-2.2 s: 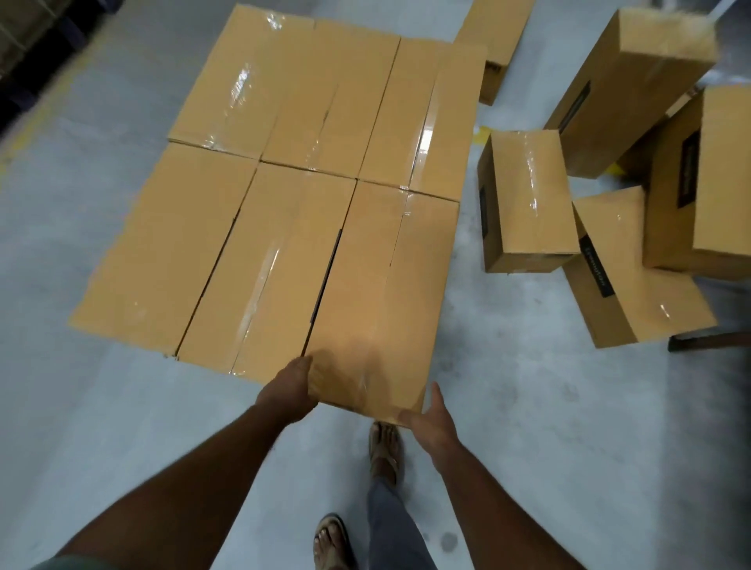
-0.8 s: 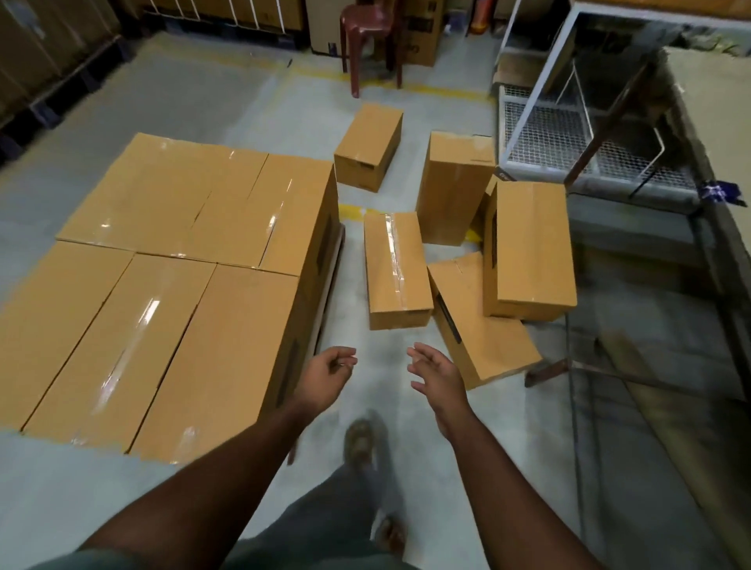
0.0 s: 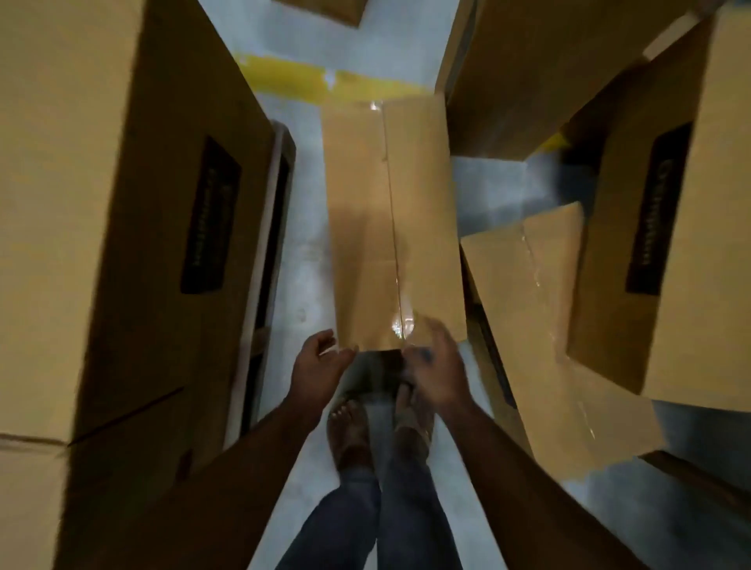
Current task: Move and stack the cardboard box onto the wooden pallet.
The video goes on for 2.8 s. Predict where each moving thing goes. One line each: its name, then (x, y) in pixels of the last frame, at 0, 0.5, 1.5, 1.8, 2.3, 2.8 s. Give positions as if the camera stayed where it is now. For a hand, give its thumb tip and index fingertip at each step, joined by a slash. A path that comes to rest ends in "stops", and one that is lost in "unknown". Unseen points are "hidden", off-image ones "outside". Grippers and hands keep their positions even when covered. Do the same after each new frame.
left hand: (356, 347)/(331, 330) (349, 324)/(322, 313) unknown
right hand: (402, 347)/(422, 319) (442, 323)/(474, 312) unknown

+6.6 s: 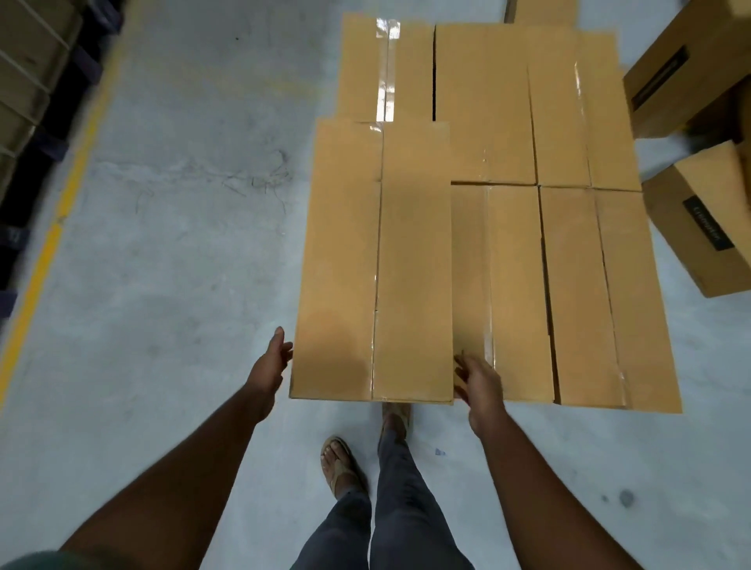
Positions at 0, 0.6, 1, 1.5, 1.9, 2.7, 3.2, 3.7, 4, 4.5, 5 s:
left hand: (281, 330)/(299, 345) (428, 406)/(437, 384) outside outside outside outside outside outside outside outside outside
right hand: (462, 356)/(450, 354) (573, 451)/(564, 435) outside outside outside outside outside outside outside outside outside

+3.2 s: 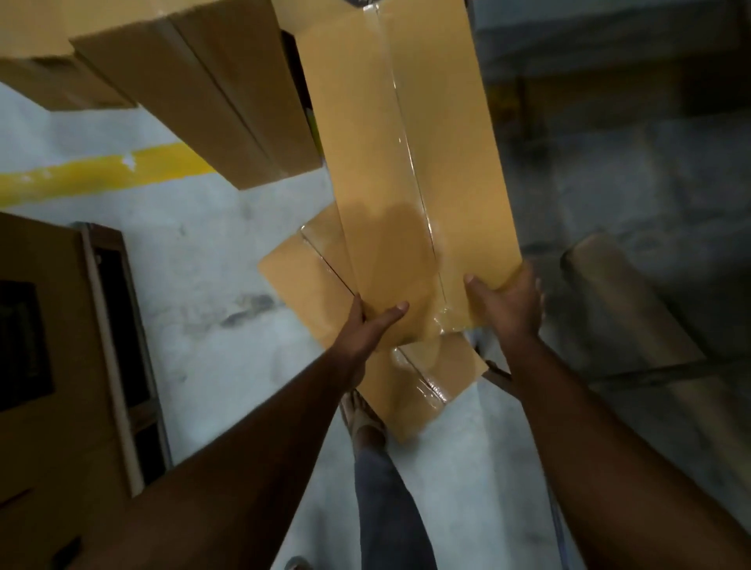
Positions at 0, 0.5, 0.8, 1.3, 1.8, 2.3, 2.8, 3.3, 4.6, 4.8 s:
taped brown cardboard box: (411, 165) (276, 411) outside hidden hidden hidden outside outside outside outside
left hand: (409, 308)/(380, 288) outside unknown
right hand: (467, 278)/(517, 263) outside/(421, 536) unknown

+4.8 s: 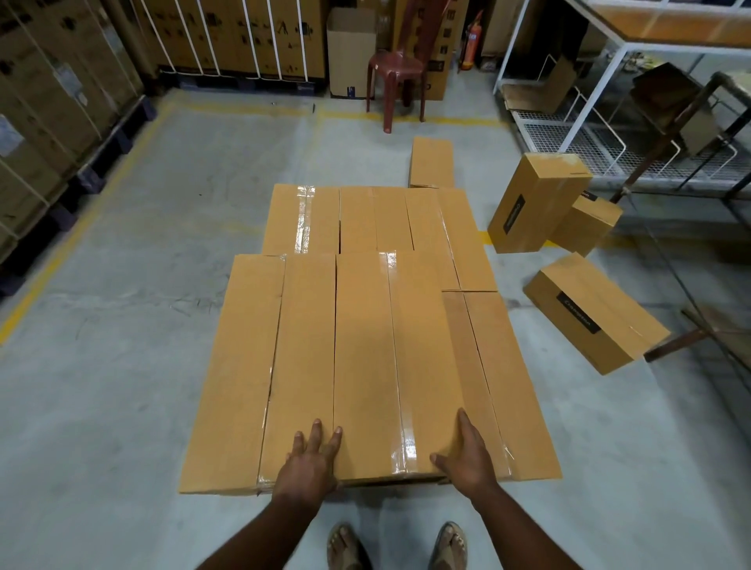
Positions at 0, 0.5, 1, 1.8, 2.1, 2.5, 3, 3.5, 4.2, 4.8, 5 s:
taped brown cardboard box: (397, 364) (397, 362) (397, 361) (375, 360) stops
taped brown cardboard box: (595, 311) (595, 311) (595, 311) (595, 311) (595, 311) (595, 311) (595, 311) (581, 308) (617, 308) (702, 314) (737, 336)
left hand: (337, 482)/(336, 423) (342, 478)/(339, 422) (340, 474)/(340, 427) (645, 477)/(638, 451) (692, 409)/(690, 396) (716, 310)/(711, 304) (659, 287)/(652, 286) (623, 332)/(602, 341) (642, 312)/(624, 317) outside/(716, 351) outside
right hand: (432, 460)/(463, 413) (435, 454)/(469, 409) (446, 448)/(467, 431) (734, 474)/(718, 459) outside outside (673, 277)/(667, 278) (626, 318)/(636, 307) (675, 309)/(670, 303) outside outside

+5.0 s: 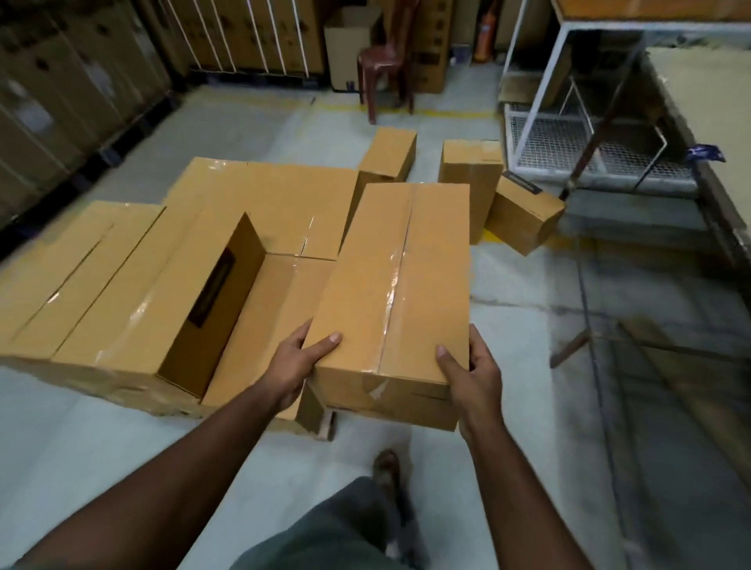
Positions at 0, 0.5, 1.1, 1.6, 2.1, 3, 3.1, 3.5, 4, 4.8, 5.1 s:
taped brown cardboard box: (397, 291) (297, 306) (286, 307) (286, 316) (288, 315) (294, 310) (292, 311) (258, 315) stops
left hand: (338, 337)/(329, 321) (187, 381)/(187, 351) (168, 348)/(174, 327) (180, 383)/(174, 334) (171, 390)/(175, 334) (183, 359)/(182, 333) (190, 348)/(190, 323) (311, 288)/(312, 273) (424, 209)/(420, 205) (461, 123)/(457, 126) (466, 134)/(450, 140)
right hand: (440, 349)/(463, 326) (285, 390)/(314, 357) (252, 370)/(281, 351) (250, 374)/(290, 341) (248, 366)/(286, 332) (248, 366)/(260, 347) (257, 355)/(270, 338) (366, 297)/(371, 286) (469, 204)/(468, 202) (491, 108)/(490, 108) (479, 142)/(498, 142)

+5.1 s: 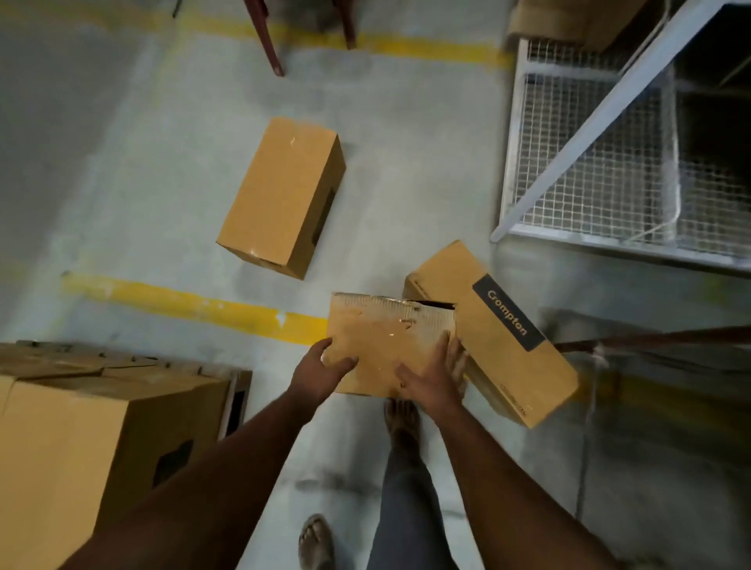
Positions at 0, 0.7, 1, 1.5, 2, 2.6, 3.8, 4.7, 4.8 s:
cardboard box with torn end: (390, 343) (366, 351) (272, 307) outside outside outside (48, 556) stops
left hand: (358, 359)/(331, 340) (223, 298)/(250, 334) outside/(89, 343) outside outside outside outside/(16, 453) (10, 419)/(27, 451) (4, 421)/(22, 451)
right hand: (397, 361)/(450, 335) (393, 291)/(411, 281) (199, 212)/(238, 218) outside outside outside outside outside outside

